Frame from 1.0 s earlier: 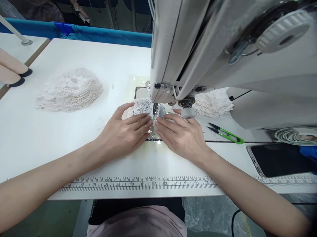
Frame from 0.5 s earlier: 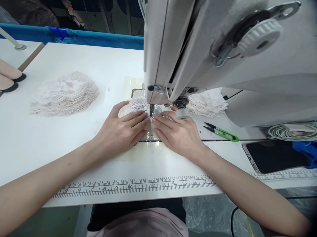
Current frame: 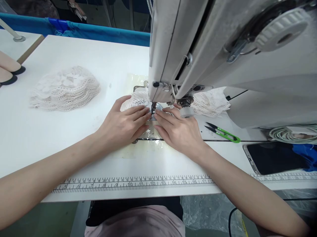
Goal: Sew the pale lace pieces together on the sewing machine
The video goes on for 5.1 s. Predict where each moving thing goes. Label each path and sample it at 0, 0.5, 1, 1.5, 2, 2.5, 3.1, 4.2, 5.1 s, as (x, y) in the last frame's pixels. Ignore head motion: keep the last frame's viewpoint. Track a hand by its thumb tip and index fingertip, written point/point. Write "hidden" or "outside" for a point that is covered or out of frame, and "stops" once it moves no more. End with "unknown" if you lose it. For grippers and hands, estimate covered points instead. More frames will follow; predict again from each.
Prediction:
pale lace piece: (140, 102) (141, 99) (163, 114) (159, 119) (159, 119) (161, 114) (163, 112) stops
left hand: (148, 123)/(155, 117) (140, 114)/(145, 107) (138, 118)/(152, 117) (142, 122)/(154, 122) (142, 123)/(157, 123) (142, 123)/(154, 120) (144, 125)/(153, 123) (143, 126)/(153, 123) (141, 123)/(154, 120)
right hand: (157, 124)/(155, 115) (147, 134)/(143, 120) (156, 134)/(147, 128) (163, 123)/(155, 116) (163, 122)/(157, 109) (164, 124)/(156, 118) (164, 127)/(155, 128) (166, 128)/(155, 124) (166, 124)/(155, 121)

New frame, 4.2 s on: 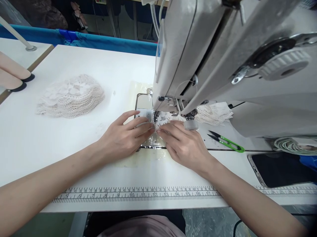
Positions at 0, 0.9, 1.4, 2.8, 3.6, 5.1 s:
pale lace piece: (165, 120) (165, 118) (165, 118) (165, 118) (121, 157) (77, 92)
left hand: (145, 134)/(156, 131) (144, 131)/(157, 128) (145, 128)/(154, 125) (146, 128)/(152, 120) (134, 135)/(106, 148) (61, 80)/(63, 78)
right hand: (169, 137)/(158, 133) (169, 132)/(157, 129) (169, 131)/(158, 127) (171, 126)/(163, 121) (141, 155)/(164, 167) unknown

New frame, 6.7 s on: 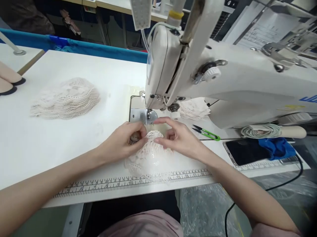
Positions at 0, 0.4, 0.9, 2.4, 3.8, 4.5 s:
pale lace piece: (150, 155) (145, 154) (145, 153) (147, 154) (151, 138) (152, 136)
left hand: (147, 139)/(143, 141) (147, 132)/(143, 127) (144, 132)/(142, 136) (143, 138)/(141, 131) (148, 134)/(151, 123) (149, 131)/(150, 121)
right hand: (153, 140)/(152, 126) (150, 135)/(150, 135) (156, 136)/(151, 133) (150, 132)/(146, 133) (156, 127)/(155, 120) (156, 125)/(155, 119)

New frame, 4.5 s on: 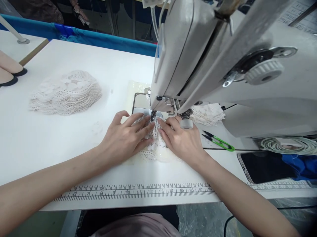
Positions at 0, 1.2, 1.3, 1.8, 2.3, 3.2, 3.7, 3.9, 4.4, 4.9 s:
pale lace piece: (156, 141) (156, 132) (156, 130) (158, 124) (154, 135) (154, 128) (153, 124) (154, 120) (152, 122) (152, 119)
left hand: (152, 135)/(155, 124) (148, 138)/(144, 141) (150, 136)/(146, 137) (151, 129)/(137, 135) (147, 142)/(153, 139) (146, 134)/(156, 129) (148, 129)/(155, 125) (151, 125)/(154, 125) (148, 136)/(156, 131) (148, 139)/(157, 129)
right hand: (161, 128)/(161, 121) (157, 152)/(159, 148) (165, 142)/(161, 145) (169, 126)/(163, 126) (165, 143)/(158, 143) (170, 131)/(159, 132) (163, 128)/(157, 126) (161, 124)/(157, 123) (160, 134)/(155, 134) (161, 132)/(154, 132)

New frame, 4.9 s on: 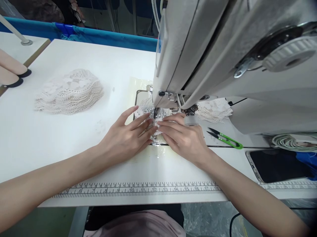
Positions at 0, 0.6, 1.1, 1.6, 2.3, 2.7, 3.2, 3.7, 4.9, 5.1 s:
pale lace piece: (155, 117) (153, 110) (152, 108) (152, 106) (152, 105) (149, 132) (156, 136) (157, 135) (156, 129) (155, 126)
left hand: (150, 137)/(159, 126) (149, 133)/(157, 125) (150, 132)/(156, 124) (152, 129)/(156, 121) (148, 124)/(148, 111) (146, 126)/(154, 121) (154, 135)/(158, 124) (154, 133)/(158, 122) (148, 136)/(157, 129) (148, 135)/(157, 127)
right hand: (164, 130)/(157, 129) (162, 129)/(158, 123) (161, 130)/(158, 124) (161, 128)/(159, 119) (165, 126)/(160, 120) (165, 132)/(155, 128) (164, 126)/(161, 120) (164, 126)/(161, 118) (166, 137)/(158, 136) (165, 136)/(158, 135)

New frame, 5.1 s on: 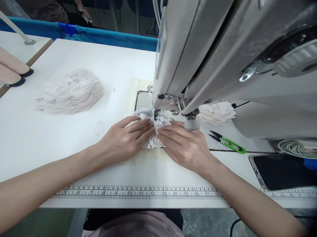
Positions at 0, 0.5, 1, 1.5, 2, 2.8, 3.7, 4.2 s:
pale lace piece: (155, 128) (155, 126) (153, 117) (153, 114) (150, 110) (150, 104) (144, 148) (150, 148)
left hand: (148, 137)/(157, 129) (146, 135)/(156, 130) (147, 135)/(157, 130) (151, 141)/(156, 129) (151, 137)/(157, 124) (149, 126)/(154, 113) (148, 132)/(139, 133) (143, 127)/(143, 124)
right hand: (165, 138)/(158, 137) (165, 135)/(157, 133) (163, 136)/(156, 133) (162, 135)/(157, 131) (162, 131)/(157, 125) (162, 132)/(157, 126) (152, 153)/(160, 153) (162, 142)/(170, 145)

